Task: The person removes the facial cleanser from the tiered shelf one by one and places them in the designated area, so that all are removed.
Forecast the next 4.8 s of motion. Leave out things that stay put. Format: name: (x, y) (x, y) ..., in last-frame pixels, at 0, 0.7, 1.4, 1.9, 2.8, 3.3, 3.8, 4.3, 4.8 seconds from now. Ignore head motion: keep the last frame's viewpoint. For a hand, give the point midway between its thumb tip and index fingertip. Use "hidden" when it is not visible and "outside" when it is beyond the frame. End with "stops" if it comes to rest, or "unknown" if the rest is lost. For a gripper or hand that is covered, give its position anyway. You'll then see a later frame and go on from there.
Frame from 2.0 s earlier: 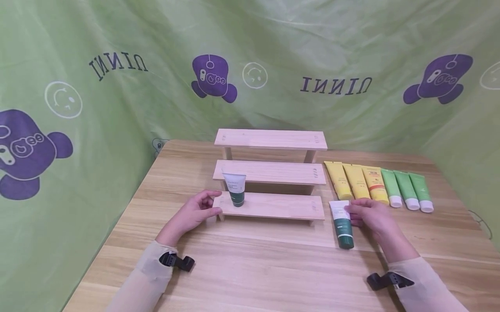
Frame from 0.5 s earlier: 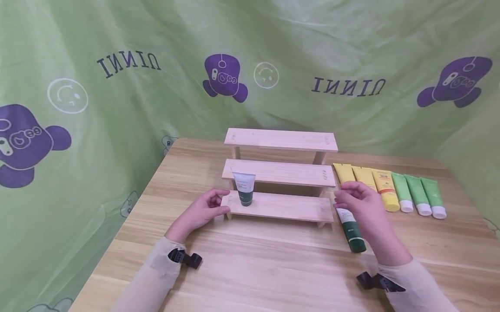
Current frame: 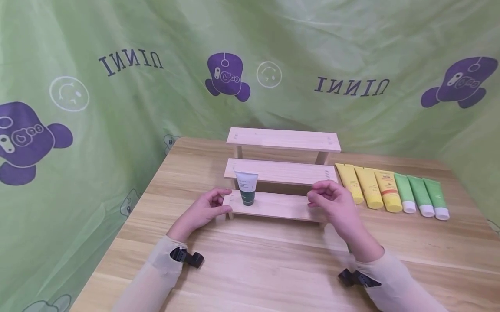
white and dark green facial cleanser tube: (247, 188) (247, 188) (247, 187) (247, 187) (247, 187) (250, 188) (258, 186) (265, 185) (275, 184)
right hand: (311, 193) (277, 187) (257, 181) (254, 180) (253, 180) (256, 179) (265, 178) (274, 176) (286, 174)

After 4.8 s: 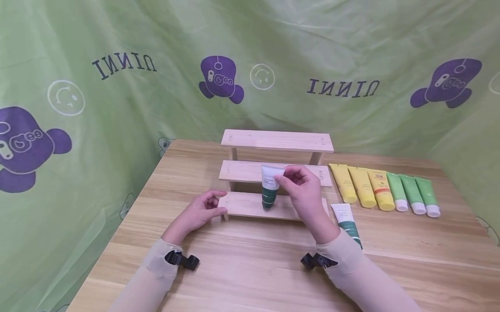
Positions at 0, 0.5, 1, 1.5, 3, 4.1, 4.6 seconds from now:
white and dark green facial cleanser tube: (270, 185) (284, 185) (296, 185) (304, 188) (350, 192) (373, 208) (368, 215)
right hand: (281, 175) (294, 175) (308, 175) (317, 177) (369, 181) (388, 197) (381, 201)

